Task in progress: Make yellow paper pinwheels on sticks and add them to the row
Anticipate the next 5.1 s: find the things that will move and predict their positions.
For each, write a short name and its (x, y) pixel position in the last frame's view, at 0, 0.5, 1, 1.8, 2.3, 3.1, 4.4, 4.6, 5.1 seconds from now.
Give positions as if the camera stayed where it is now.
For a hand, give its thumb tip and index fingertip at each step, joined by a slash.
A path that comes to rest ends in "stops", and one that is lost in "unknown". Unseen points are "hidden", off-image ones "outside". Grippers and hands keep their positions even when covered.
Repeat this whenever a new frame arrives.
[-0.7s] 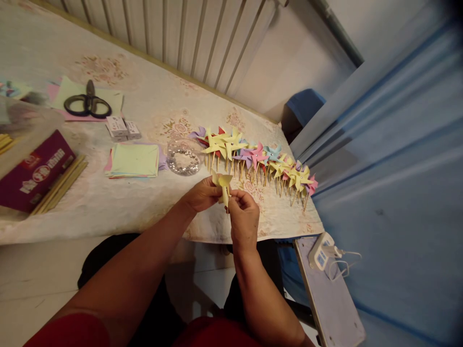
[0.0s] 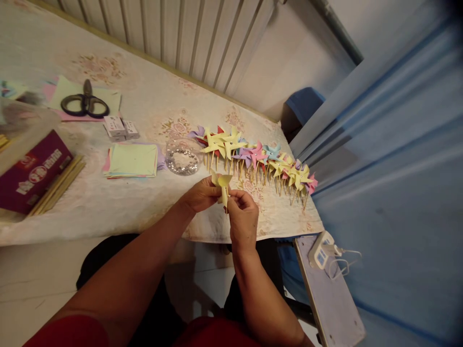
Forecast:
left hand: (226, 191)/(223, 190) (227, 191)/(223, 190) (227, 192)/(224, 191) (228, 191)/(225, 190) (227, 191)/(225, 191) (228, 192)/(226, 191) (229, 190)/(226, 189) (230, 189)/(227, 189) (225, 181)/(225, 175)

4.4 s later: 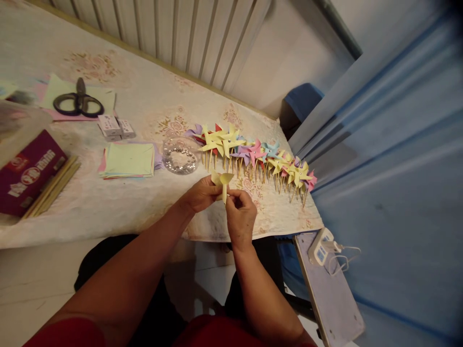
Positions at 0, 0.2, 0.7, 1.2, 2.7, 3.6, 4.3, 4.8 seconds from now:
yellow paper pinwheel on a stick: (224, 183) (224, 182) (222, 177) (211, 167) (225, 163) (229, 159) (227, 167) (223, 171)
left hand: (228, 189)/(225, 188) (228, 187)/(225, 187) (223, 179)/(223, 174) (214, 169)/(212, 167) (214, 174)/(212, 174) (217, 176)/(211, 177) (209, 165)/(207, 166) (213, 169)/(204, 152)
right hand: (228, 194)/(225, 195) (227, 192)/(226, 196) (225, 192)/(225, 193) (224, 193)/(222, 194) (226, 190)/(226, 191) (229, 187)/(228, 189) (236, 186)/(234, 187) (237, 187)/(234, 188)

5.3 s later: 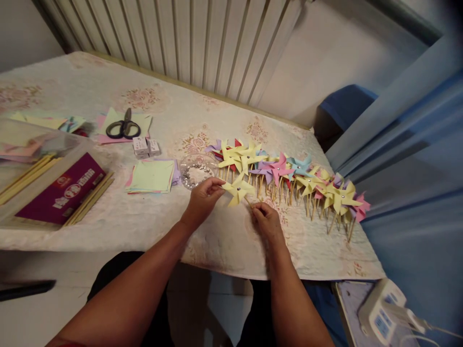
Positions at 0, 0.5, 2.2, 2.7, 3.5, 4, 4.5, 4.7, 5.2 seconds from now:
yellow paper pinwheel on a stick: (238, 189) (238, 189) (260, 190) (276, 200) (281, 202) (283, 204) (293, 202) (295, 204) (305, 207)
left hand: (225, 191)/(223, 185) (225, 191)/(223, 189) (207, 208)/(209, 208) (193, 219)/(195, 217) (196, 216)/(192, 214) stops
right hand: (253, 210)/(251, 211) (253, 209)/(250, 211) (264, 217)/(261, 219) (276, 231)/(272, 233) (279, 231)/(276, 231) (281, 233)/(278, 234) (293, 236)/(290, 233) (301, 240)/(298, 237) (313, 242)/(307, 240)

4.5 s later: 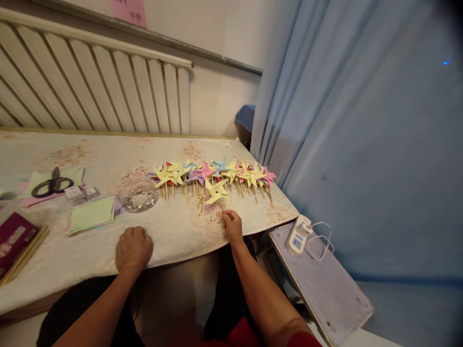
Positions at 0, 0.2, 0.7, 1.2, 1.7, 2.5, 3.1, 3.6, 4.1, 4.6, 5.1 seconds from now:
yellow paper pinwheel on a stick: (216, 192) (218, 193) (229, 193) (231, 193) (236, 191) (247, 191) (256, 189) (254, 189) (237, 179) (219, 172) (216, 172)
right hand: (223, 215)/(222, 214) (230, 215)/(229, 215) (241, 214)/(239, 215) (242, 214)/(240, 214) (250, 213)/(248, 214) (257, 213)/(255, 214) (259, 211)/(257, 212) (258, 211)/(257, 213) (243, 204)/(241, 205) (226, 195)/(224, 196) (222, 194)/(220, 195)

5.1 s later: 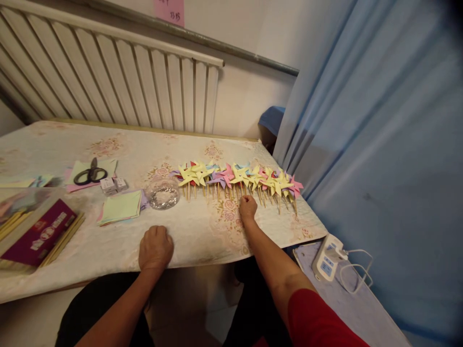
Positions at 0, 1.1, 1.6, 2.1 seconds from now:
left hand: (165, 233)/(164, 235) (170, 232)/(167, 227) (210, 244)/(211, 228) (182, 259)/(185, 237)
right hand: (243, 198)/(241, 199) (226, 247)/(226, 231) (213, 249)/(213, 230) (225, 252)/(221, 233)

